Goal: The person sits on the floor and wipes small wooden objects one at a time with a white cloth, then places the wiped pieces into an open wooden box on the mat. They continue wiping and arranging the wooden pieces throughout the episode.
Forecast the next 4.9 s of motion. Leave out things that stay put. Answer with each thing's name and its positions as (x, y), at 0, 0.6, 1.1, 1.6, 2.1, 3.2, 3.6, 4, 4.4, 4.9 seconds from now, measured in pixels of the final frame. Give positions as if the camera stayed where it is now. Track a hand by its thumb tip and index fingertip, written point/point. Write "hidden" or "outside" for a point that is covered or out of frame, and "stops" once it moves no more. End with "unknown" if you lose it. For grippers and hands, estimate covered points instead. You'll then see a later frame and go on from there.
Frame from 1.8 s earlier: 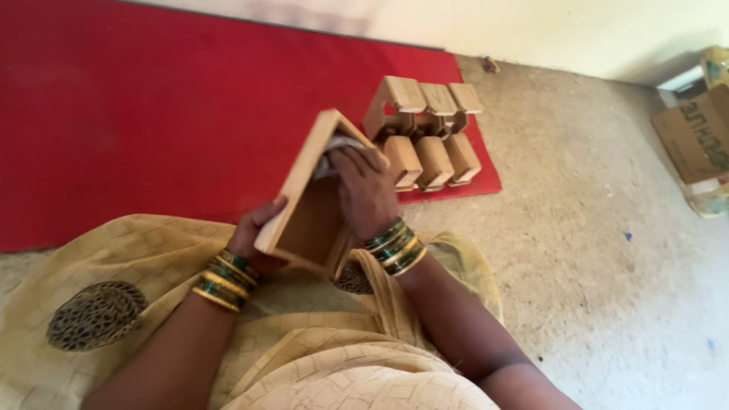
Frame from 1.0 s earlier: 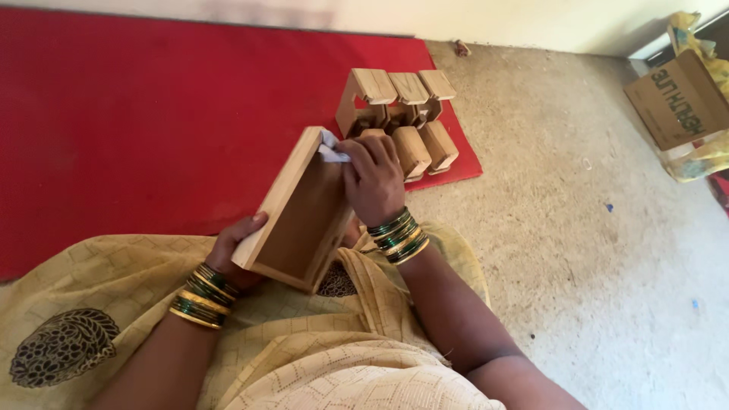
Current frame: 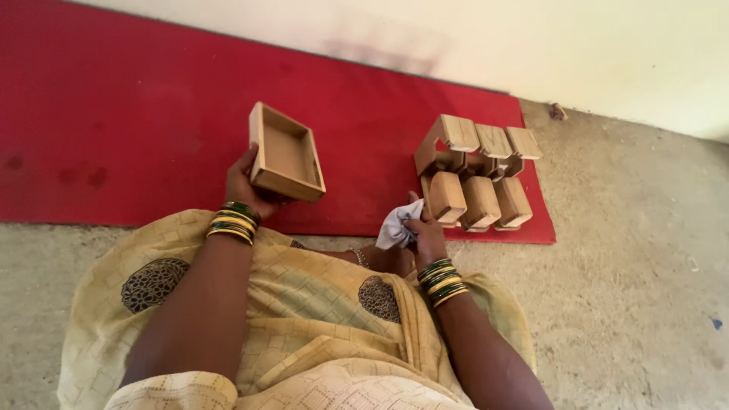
open wooden box: (286, 153) (251, 169) stops
white cloth: (398, 224) (392, 222) (387, 226) (385, 226) (460, 181) (370, 197) (374, 228) (341, 242) (365, 202) (321, 240)
wooden toy tractor body: (444, 169) (444, 169) (444, 169) (444, 169) (446, 167) (353, 186) (341, 188) stops
left hand: (249, 134)/(278, 138) (290, 151)/(290, 143) outside outside (360, 283)/(361, 280) (325, 210)/(343, 213) (316, 209)/(346, 214) (310, 210)/(339, 211) (310, 207)/(343, 203) (319, 207)/(349, 213)
right hand: (405, 222)/(408, 194) (397, 214)/(398, 203) (394, 224)/(408, 196) (389, 219)/(398, 196) (438, 197)/(465, 178) (374, 225)/(373, 201) (388, 236)/(379, 226) (361, 248)/(352, 242) (366, 227)/(371, 213) (341, 261)/(328, 246)

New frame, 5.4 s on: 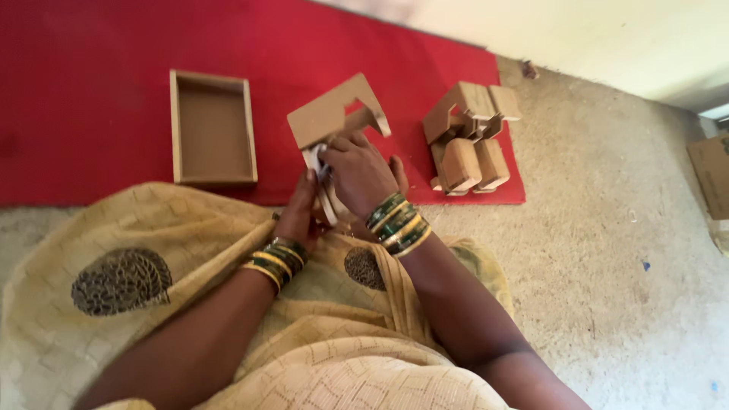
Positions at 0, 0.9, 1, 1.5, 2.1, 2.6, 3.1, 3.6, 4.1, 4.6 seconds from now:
white cloth: (320, 165) (364, 180) (365, 177) (353, 178) (366, 178) (359, 176) (355, 181) (352, 154) (388, 174) (363, 164)
wooden toy tractor body: (335, 142) (380, 179) (378, 179) (382, 180) (382, 178) (381, 177) (378, 182) (367, 157) (358, 158) (361, 166)
left hand: (309, 169)/(327, 169) (345, 208)/(352, 178) (341, 204)/(354, 182) (339, 204)/(354, 187) (342, 203)/(358, 187) (344, 205)/(359, 186) (337, 208)/(350, 190) (320, 190)/(346, 190) (318, 187)/(341, 193) (319, 192)/(338, 190)
right hand: (334, 170)/(323, 165) (375, 174)/(364, 176) (382, 172)/(366, 180) (365, 195)/(358, 174) (377, 193)/(379, 185) (355, 201)/(363, 185) (355, 196)/(357, 185) (387, 193)/(388, 161) (388, 185)/(401, 174) (349, 206)/(358, 157)

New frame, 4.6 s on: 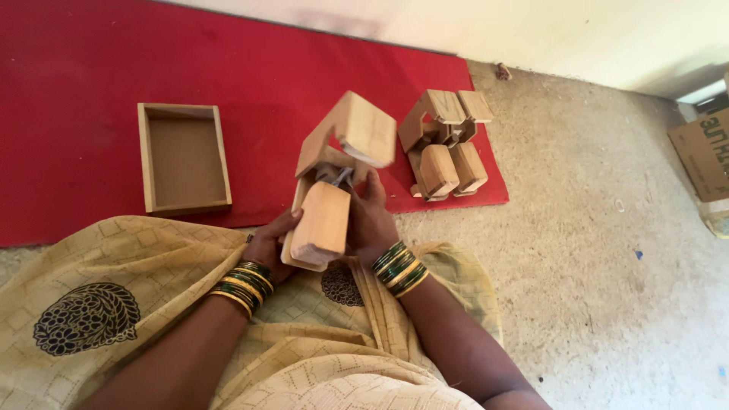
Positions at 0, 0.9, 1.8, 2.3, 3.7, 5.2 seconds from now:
white cloth: (338, 178) (338, 175) (380, 166) (389, 164) (301, 227) (389, 142)
wooden toy tractor body: (336, 180) (340, 191) (323, 171) (330, 176) (344, 175) (343, 188)
left hand: (296, 209)/(317, 206) (298, 221)/(319, 216) (280, 216)/(327, 209) (282, 213)/(325, 216) (292, 193)/(317, 211) (300, 218)/(318, 214)
right hand: (328, 220)/(333, 171) (332, 185)/(340, 153) (372, 187)/(376, 177) (379, 185)/(387, 169) (322, 239)/(305, 224) (402, 144)/(401, 121)

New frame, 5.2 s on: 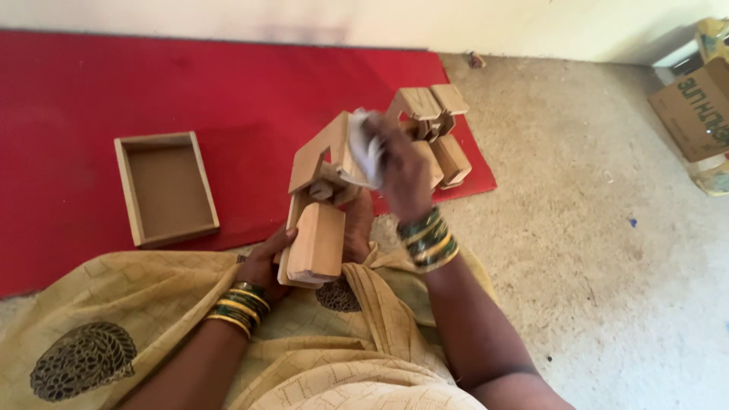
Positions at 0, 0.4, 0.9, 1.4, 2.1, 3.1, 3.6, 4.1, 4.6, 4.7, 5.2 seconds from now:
white cloth: (364, 146) (365, 154) (387, 157) (407, 160) (371, 136) (355, 183) (349, 201) (334, 218) (344, 203) (362, 200) (423, 158)
wooden toy tractor body: (328, 196) (307, 190) (323, 215) (338, 223) (332, 206) (354, 219) (259, 175) (152, 158) (152, 152) (152, 150) (152, 159)
wooden toy tractor body: (417, 128) (417, 128) (417, 128) (417, 128) (417, 128) (417, 128) (417, 128) (417, 128) (417, 128) (417, 128) (406, 139)
left hand: (289, 231)/(308, 224) (269, 228)/(314, 230) (278, 236)/(327, 242) (289, 249)/(337, 257) (308, 226)/(329, 227) (358, 293)/(326, 219) (282, 235)/(243, 191) (196, 186)/(157, 156) (207, 207)/(177, 151) (213, 216)/(189, 163) (224, 219)/(214, 196)
right hand: (378, 146)/(374, 124) (365, 171)/(355, 159) (386, 188)/(377, 156) (405, 180)/(395, 165) (387, 149)/(377, 137) (395, 185)/(380, 177) (358, 201)/(353, 176) (338, 197)/(350, 173) (342, 194)/(346, 176) (366, 189)/(361, 178) (407, 172)/(422, 140)

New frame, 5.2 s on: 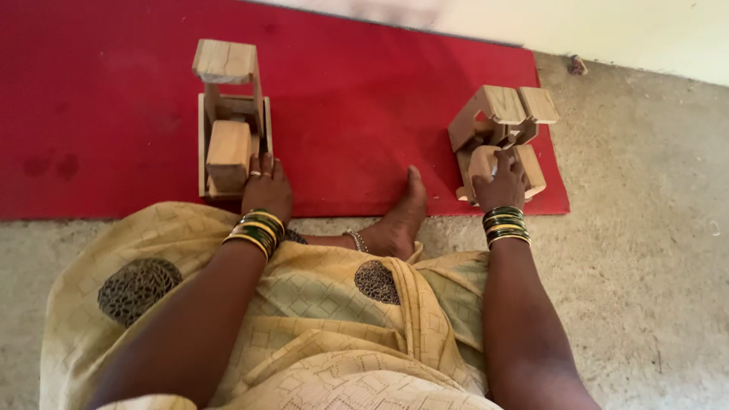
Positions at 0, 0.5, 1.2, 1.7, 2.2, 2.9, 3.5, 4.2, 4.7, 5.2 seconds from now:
white cloth: (496, 166) (454, 176) (389, 192) (381, 171) (364, 161) (366, 237) (324, 166) (314, 181) (307, 192) (350, 186)
wooden toy tractor body: (484, 143) (464, 113) (345, 150) (346, 145) stops
left hand: (283, 190)/(279, 165) (330, 211)/(323, 167) (366, 210)/(347, 173) (353, 214)/(342, 161) (355, 213)/(336, 160) (360, 210)/(330, 158) (322, 167)/(325, 148) (342, 230)/(340, 230) (297, 193)/(294, 186) (355, 216)/(324, 162)
right hand: (474, 177)/(498, 146) (449, 156)/(473, 124) (392, 195)/(392, 183) (382, 174)/(380, 157) (368, 166)/(364, 146) (372, 219)/(375, 209) (348, 217)/(359, 176) (351, 203)/(358, 170) (363, 200)/(368, 183) (362, 197)/(352, 186)

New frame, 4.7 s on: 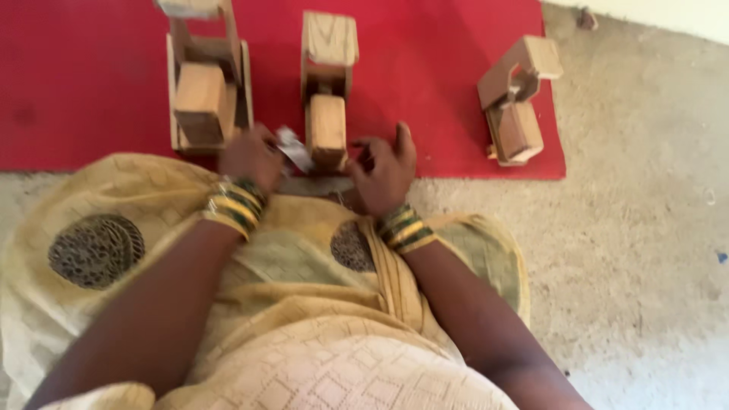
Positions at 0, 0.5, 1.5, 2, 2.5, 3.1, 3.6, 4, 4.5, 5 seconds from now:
white cloth: (292, 148) (337, 141) (333, 94) (330, 72) (322, 87) (317, 114) (324, 117) (329, 119) stops
wooden toy tractor body: (328, 91) (332, 93) (337, 88) (339, 87) (340, 87) (340, 87) (344, 90) (345, 94) (354, 97) (353, 94)
left hand: (280, 149)/(278, 142) (342, 175)/(310, 116) (345, 170)/(321, 134) (344, 166)/(324, 131) (348, 168)/(320, 135) (347, 170)/(319, 125) (344, 171)/(319, 125) (349, 173)/(322, 129) (342, 172)/(328, 126) (342, 174)/(325, 130)
right hand: (351, 158)/(356, 140) (350, 154)/(338, 142) (315, 113)/(319, 113) (320, 110)/(319, 99) (315, 116)/(321, 100) (316, 112)/(322, 109) (323, 112)/(334, 113) (315, 110)/(335, 121) (350, 87)/(365, 101) (372, 128)/(368, 108)

